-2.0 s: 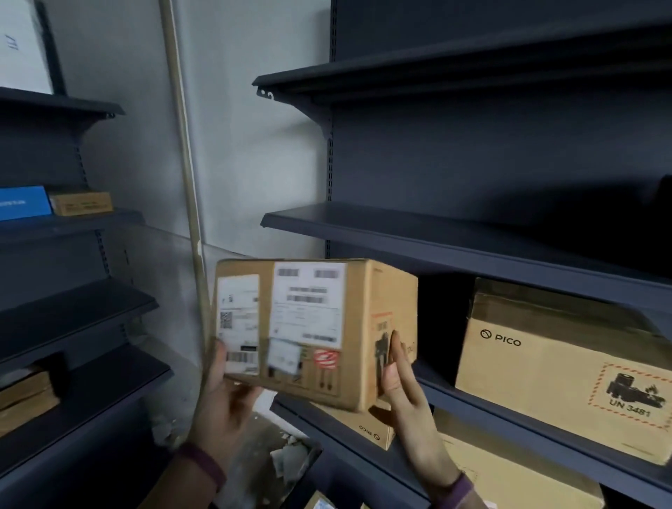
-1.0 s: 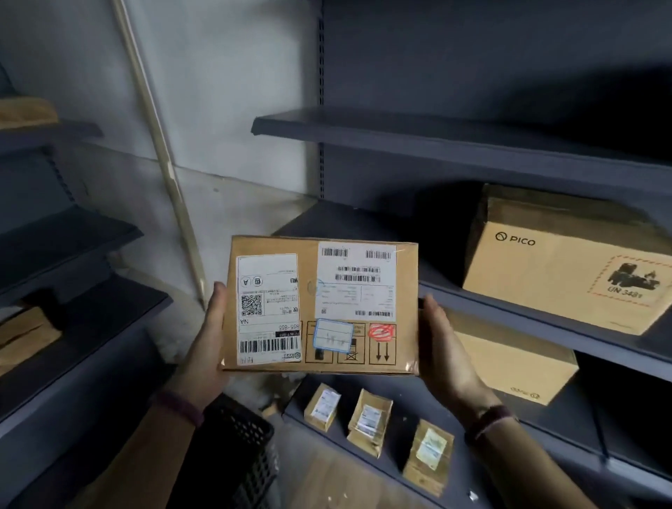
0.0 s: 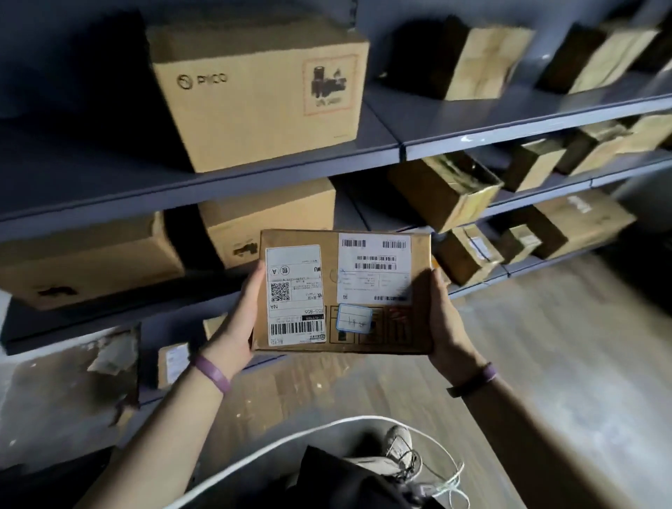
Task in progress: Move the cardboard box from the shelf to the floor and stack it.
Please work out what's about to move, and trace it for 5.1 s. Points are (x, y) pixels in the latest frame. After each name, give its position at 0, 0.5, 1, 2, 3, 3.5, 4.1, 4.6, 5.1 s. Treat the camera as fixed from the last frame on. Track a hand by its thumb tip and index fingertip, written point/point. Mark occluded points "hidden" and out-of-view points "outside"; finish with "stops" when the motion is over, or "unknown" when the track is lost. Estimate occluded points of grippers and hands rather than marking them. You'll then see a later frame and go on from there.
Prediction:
PICO cardboard box with labels and red-scribbled sticker: (343, 292) (595, 235) outside outside outside outside outside stops
left hand: (266, 262)/(299, 277) (526, 192)/(539, 213) outside outside outside outside outside outside outside
right hand: (430, 268)/(398, 269) outside/(621, 249) outside outside outside outside outside outside outside

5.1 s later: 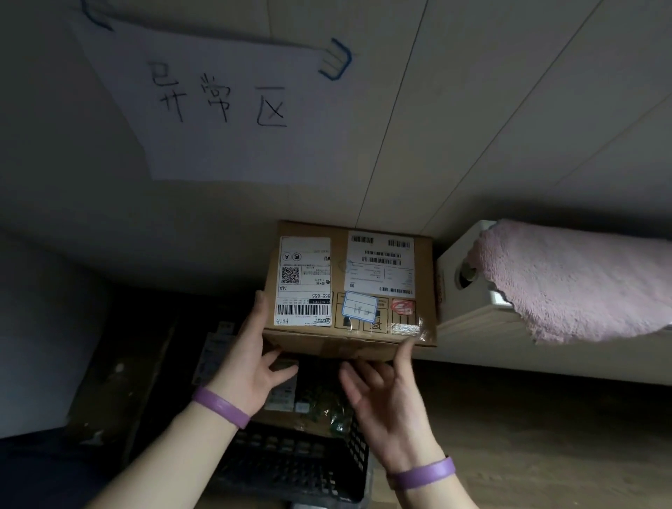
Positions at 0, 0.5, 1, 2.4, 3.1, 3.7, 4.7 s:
PICO cardboard box with labels and red-scribbled sticker: (351, 289) (303, 322) (303, 322) hidden hidden hidden hidden

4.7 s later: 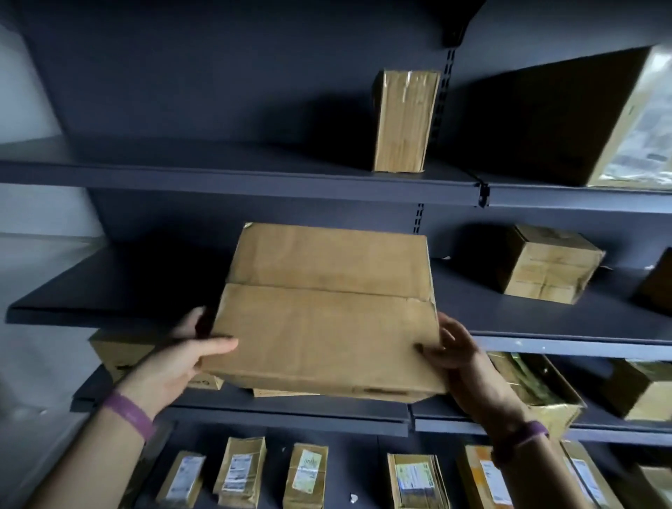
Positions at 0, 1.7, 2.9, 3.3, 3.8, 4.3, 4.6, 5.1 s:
PICO cardboard box with shipping labels: (328, 310) (352, 335) (386, 308) (345, 325) (351, 299) (529, 343) outside outside
left hand: (239, 350)/(223, 307) (225, 419)/(222, 368) (217, 339)/(240, 327) (214, 351)/(247, 334) (251, 356)/(259, 326) (439, 385)/(429, 347) outside outside
right hand: (419, 354)/(417, 316) (448, 470)/(477, 404) (505, 371)/(493, 343) (466, 359)/(456, 335) (451, 352)/(442, 301) outside outside unknown

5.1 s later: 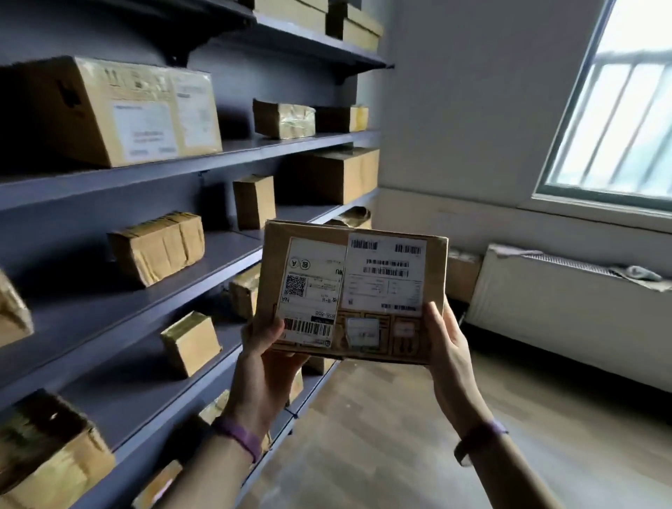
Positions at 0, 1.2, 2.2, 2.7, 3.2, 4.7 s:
PICO cardboard box with shipping labels: (352, 292) (453, 196) (462, 195) (467, 211) (469, 215) hidden
left hand: (286, 323)/(287, 300) (426, 202)/(426, 206) (448, 195)/(450, 200) unknown
right hand: (426, 300)/(423, 273) (483, 195)/(487, 190) (481, 194)/(477, 194) (485, 208)/(482, 209) (486, 213)/(488, 218) (359, 191)/(349, 189)

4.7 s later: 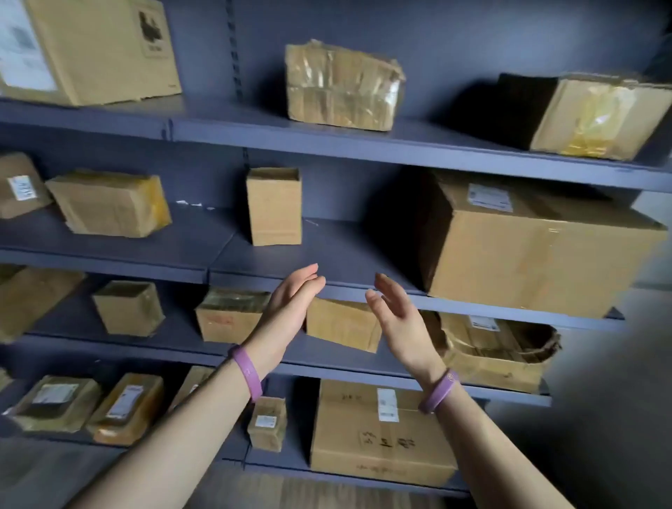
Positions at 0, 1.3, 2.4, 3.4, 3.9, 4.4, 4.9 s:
small cardboard box with tree logo: (20, 186) (20, 186) (9, 195) outside outside outside outside
left hand: (321, 274)/(324, 259) outside outside outside outside outside outside
right hand: (367, 290)/(373, 272) outside outside outside outside outside outside

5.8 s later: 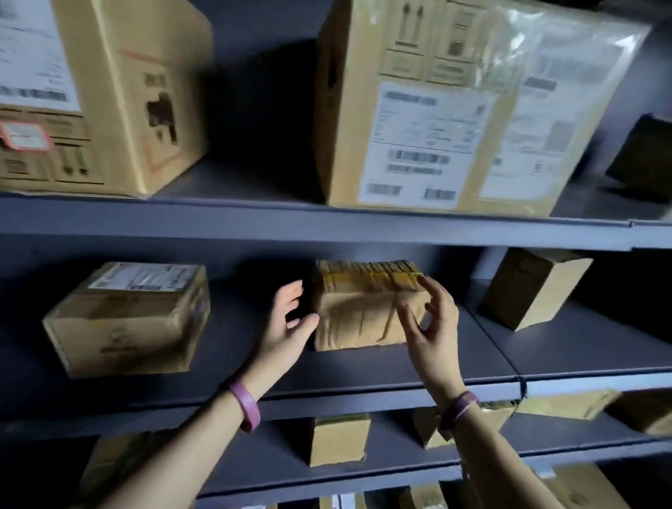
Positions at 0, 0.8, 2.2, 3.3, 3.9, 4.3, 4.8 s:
crumpled cardboard box with yellow tape: (370, 304) (357, 309) (371, 295) (350, 313) stops
small plain upright cardboard box: (536, 288) (536, 288) (536, 288) (536, 288) (536, 288) (536, 288) (551, 294)
left hand: (313, 317)/(305, 283) (306, 318)/(298, 301) (326, 334)/(312, 309) (341, 308)/(344, 279) (498, 330)/(500, 306) (536, 318)/(513, 293) (526, 314)/(509, 292)
right hand: (399, 305)/(415, 281) (387, 357)/(402, 308) (417, 330)/(428, 305) (439, 323)/(445, 305) (567, 326)/(566, 317) (562, 311)/(564, 292) (595, 333)/(589, 301)

